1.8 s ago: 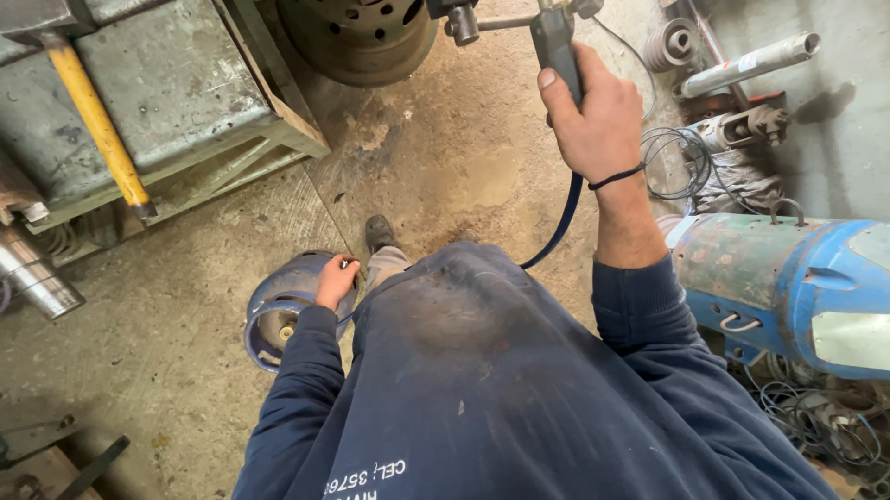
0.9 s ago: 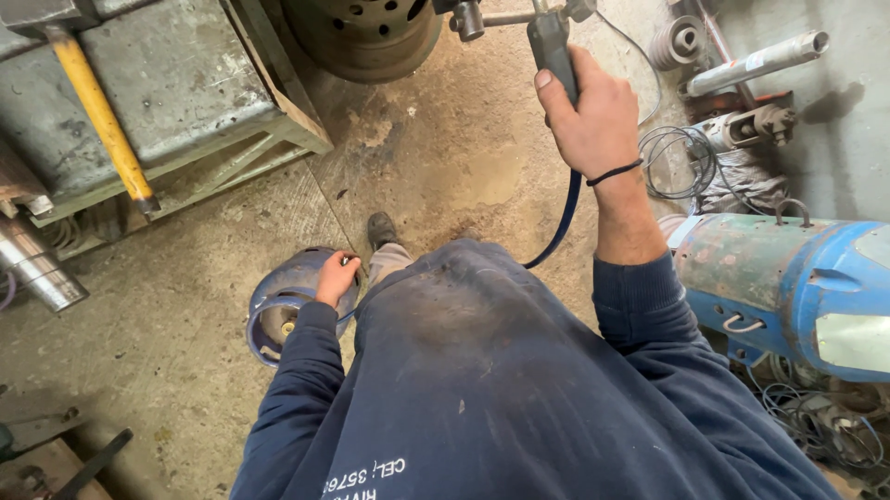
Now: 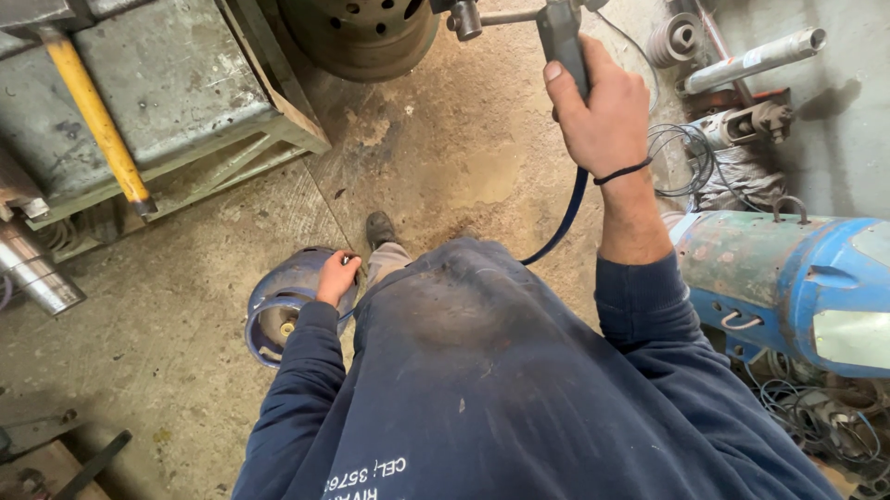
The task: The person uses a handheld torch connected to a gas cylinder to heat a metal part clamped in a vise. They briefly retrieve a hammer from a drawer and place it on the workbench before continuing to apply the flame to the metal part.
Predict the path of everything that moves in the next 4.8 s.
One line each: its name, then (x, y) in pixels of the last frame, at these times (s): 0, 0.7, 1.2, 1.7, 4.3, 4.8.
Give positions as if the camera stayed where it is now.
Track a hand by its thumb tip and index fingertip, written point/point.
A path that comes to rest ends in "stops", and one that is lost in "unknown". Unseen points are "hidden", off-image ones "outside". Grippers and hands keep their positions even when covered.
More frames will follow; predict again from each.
gas torch with black handle and hose: (560, 37) (555, 44) (549, 51) (554, 44) (571, 55) (563, 59)
right hand: (550, 65)/(563, 36) (548, 71)/(558, 47) (539, 79)/(556, 56) (546, 72)/(559, 46) (559, 80)/(580, 56) (552, 86)/(571, 62)

